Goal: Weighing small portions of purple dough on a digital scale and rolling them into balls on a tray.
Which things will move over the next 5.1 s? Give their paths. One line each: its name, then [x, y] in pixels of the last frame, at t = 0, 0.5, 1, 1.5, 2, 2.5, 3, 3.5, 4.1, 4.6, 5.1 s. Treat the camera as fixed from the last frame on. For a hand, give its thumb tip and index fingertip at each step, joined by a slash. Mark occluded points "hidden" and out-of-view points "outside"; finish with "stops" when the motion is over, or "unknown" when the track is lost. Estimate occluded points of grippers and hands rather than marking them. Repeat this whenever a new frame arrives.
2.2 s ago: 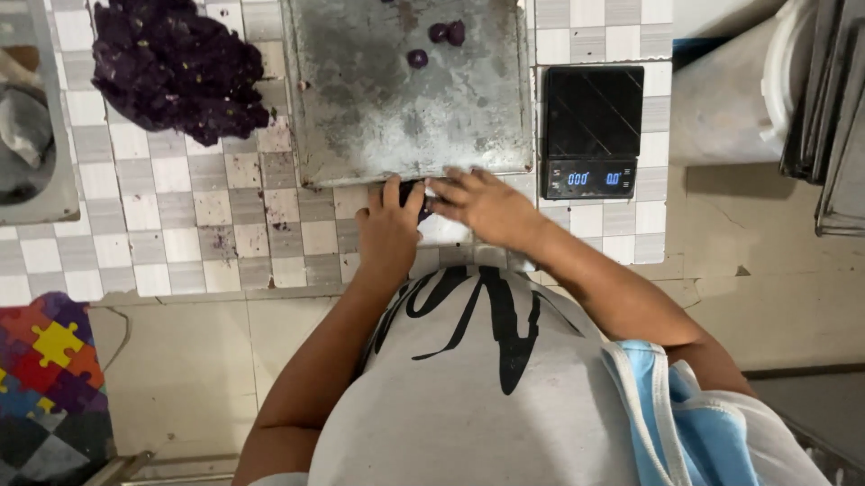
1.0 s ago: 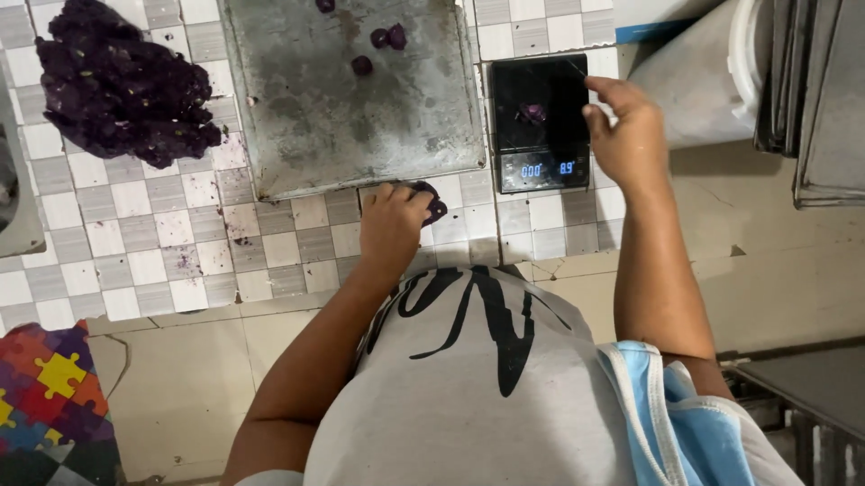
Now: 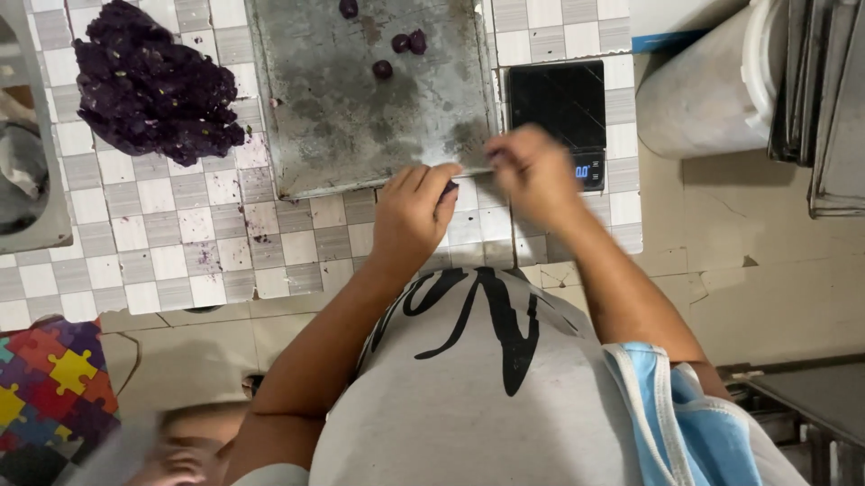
small lump of purple dough: [445, 190] [440, 194] [440, 194] [424, 203] [402, 215] [431, 209] [432, 211] [428, 217] [423, 224] stops
purple dough ball: [497, 157] [560, 125] [554, 130] [488, 109] [425, 89] [364, 70] stops
purple dough ball: hidden hidden hidden hidden hidden hidden [479, 197] [469, 200] [365, 306] [332, 280] [447, 113]
left hand: [457, 189]/[455, 170] [438, 208]/[433, 182] [447, 202]/[434, 169] [413, 107]/[466, 84] [306, 162]/[293, 134] [418, 239]/[428, 188] [431, 227]/[427, 204] [469, 213]/[468, 185] [371, 326]/[354, 321] [317, 362]/[295, 362] [371, 257]/[355, 246]
right hand: [493, 163]/[484, 146] [627, 106]/[625, 87] [542, 136]/[559, 107] [423, 207]/[431, 144] [326, 185]/[311, 86] [434, 228]/[443, 196] [482, 201]/[477, 182] [467, 206]/[459, 176] [371, 309]/[357, 298] [341, 282]/[320, 276] [452, 117]/[438, 76]

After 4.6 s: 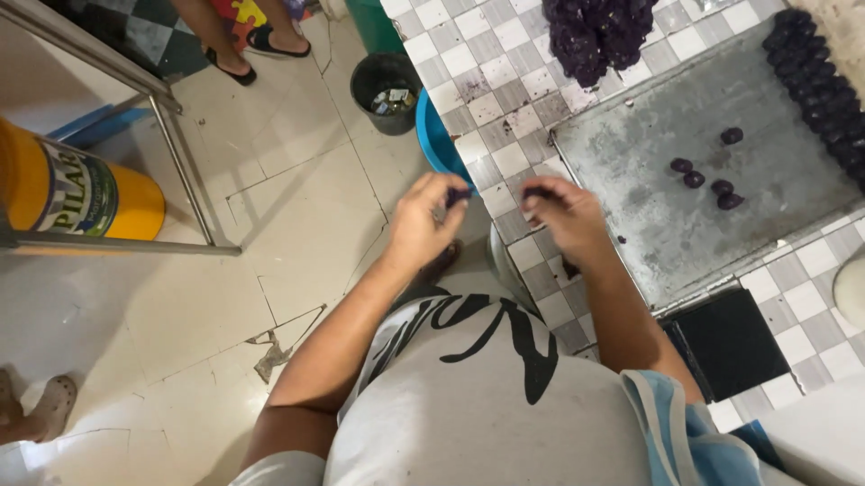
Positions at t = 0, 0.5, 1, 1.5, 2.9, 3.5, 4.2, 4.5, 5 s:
small lump of purple dough: [570, 266] [570, 266] [624, 268] [610, 283] [603, 249] stops
purple dough ball: [537, 196] [709, 244] [681, 176] stops
left hand: [463, 207]/[466, 188] [564, 222]/[566, 206] [625, 277]/[649, 272] [606, 274]/[623, 282] [617, 287]/[619, 287] [631, 287]/[640, 286] [674, 269]/[738, 230] [628, 194]/[675, 160] [607, 214]/[629, 183]
right hand: [531, 204]/[529, 185] [712, 250]/[744, 225] [808, 395]/[822, 382] [796, 421]/[823, 415] [781, 400]/[820, 410] [752, 370]/[789, 370] [576, 264]/[651, 219] [650, 223]/[716, 186] [586, 276]/[602, 268]

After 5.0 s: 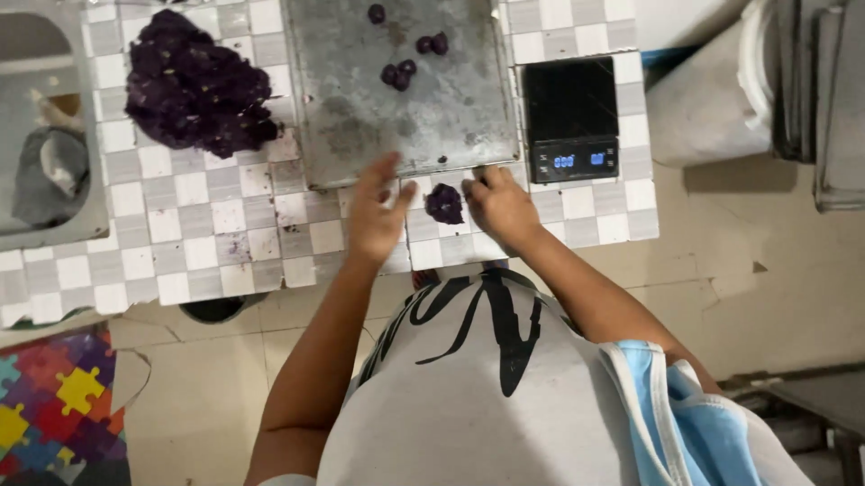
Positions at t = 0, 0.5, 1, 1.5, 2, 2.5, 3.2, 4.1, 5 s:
purple dough ball: hidden [511, 186] [585, 130] [585, 130] [536, 159] [533, 174] [587, 122] [524, 153] [416, 96]
left hand: [414, 185]/[390, 153] [459, 211]/[451, 189] [446, 199]/[447, 180] [454, 179]/[449, 172] [525, 147]/[517, 155] [523, 167]/[518, 167] [488, 201]/[497, 183] [532, 164]/[520, 148] [479, 197]/[492, 181]
right hand: [469, 205]/[467, 189] [515, 180]/[514, 165] [647, 98]/[653, 72] [606, 117]/[612, 83] [531, 170]/[533, 140] [527, 185]/[526, 155] [647, 106]/[645, 88] [538, 150]/[529, 135] [619, 91]/[619, 72]

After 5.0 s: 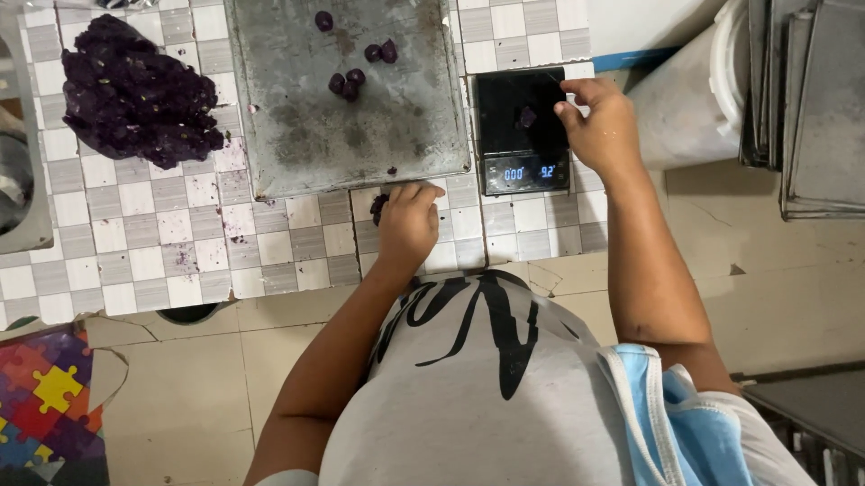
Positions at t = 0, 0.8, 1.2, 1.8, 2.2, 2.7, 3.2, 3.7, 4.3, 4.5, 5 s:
small lump of purple dough: [381, 208] [381, 208] [387, 208] [396, 208] [408, 220] [423, 211] [430, 197] [417, 201] [417, 201] [423, 204] hidden
purple dough ball: hidden hidden hidden hidden [430, 206] [525, 133] [533, 125] [488, 158] [533, 113] stops
left hand: [426, 208]/[439, 193] [356, 175]/[426, 158] [323, 182]/[371, 154] [410, 226]/[392, 196] [423, 220]/[414, 206] [426, 217]/[421, 204] [443, 197]/[436, 173] [506, 156]/[488, 142] [422, 181]/[420, 171] [423, 213]/[422, 195] [442, 217]/[431, 200]
right hand: [561, 104]/[561, 85] [394, 218]/[415, 104] [371, 271]/[344, 210] [451, 197]/[453, 168] [433, 201]/[418, 184] [522, 143]/[511, 117] [571, 108]/[572, 79] [489, 170]/[484, 146] [523, 130]/[523, 104] [549, 104]/[551, 89] [552, 105]/[561, 76]

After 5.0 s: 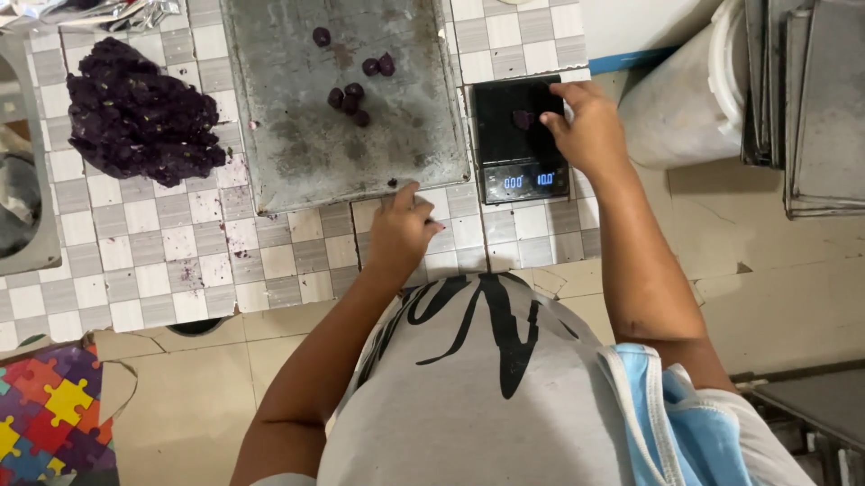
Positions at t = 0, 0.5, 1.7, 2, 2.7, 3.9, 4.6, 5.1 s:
small lump of purple dough: hidden hidden [424, 222] [422, 221] hidden hidden hidden [406, 233]
purple dough ball: [524, 119] [472, 174] [534, 129] [525, 129] [467, 196] [477, 173] [397, 141] [337, 116]
left hand: [438, 228]/[427, 212] [467, 173]/[461, 171] [436, 214]/[420, 195] [433, 220]/[424, 198] [467, 201]/[456, 196] [426, 151]/[448, 136] [348, 146]/[404, 117] [399, 243]/[388, 197]
right hand: [545, 115]/[552, 87] [473, 179]/[466, 162] [538, 128]/[546, 99] [518, 145]/[519, 122] [461, 197]/[455, 184] [486, 181]/[476, 155] [383, 281]/[347, 231] [423, 241]/[406, 217]

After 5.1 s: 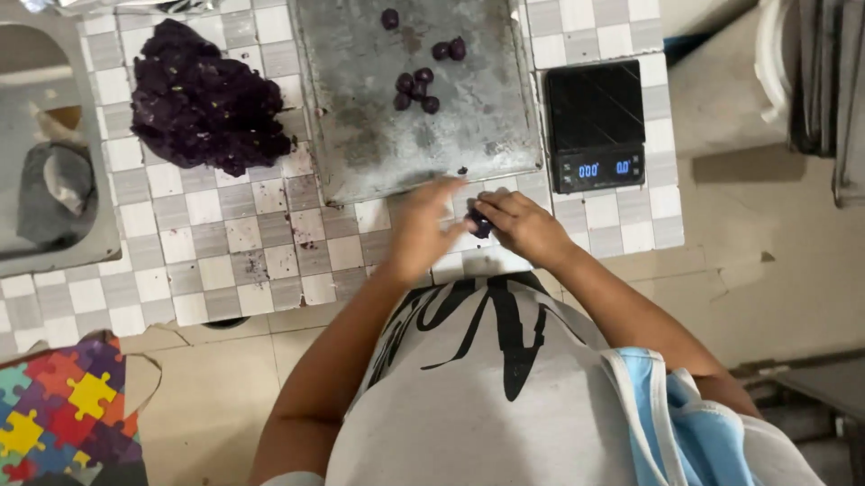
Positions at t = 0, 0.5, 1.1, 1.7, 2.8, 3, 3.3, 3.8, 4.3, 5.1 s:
small lump of purple dough: [478, 221] [485, 208] [471, 211] [471, 211] [511, 196] [517, 193] [513, 206] [515, 206] hidden hidden
purple dough ball: hidden [535, 172] [567, 169] [607, 125] [537, 183] [557, 156] [617, 111] [617, 111] [603, 113] hidden
left hand: [475, 232]/[464, 184] [486, 220]/[489, 203] [558, 178]/[559, 165] [512, 211]/[527, 196] [523, 199]/[520, 174] [519, 203]/[519, 187] [500, 217]/[510, 206] [496, 212]/[517, 198] [513, 229]/[512, 202] [489, 231]/[487, 217]
right hand: [490, 229]/[475, 205] [546, 174]/[546, 159] [566, 171]/[569, 149] [654, 102]/[657, 84] [529, 188]/[522, 172] [558, 162]/[548, 149] [632, 103]/[625, 84] [655, 96]/[657, 74] [588, 125]/[595, 92] [470, 170]/[463, 166]

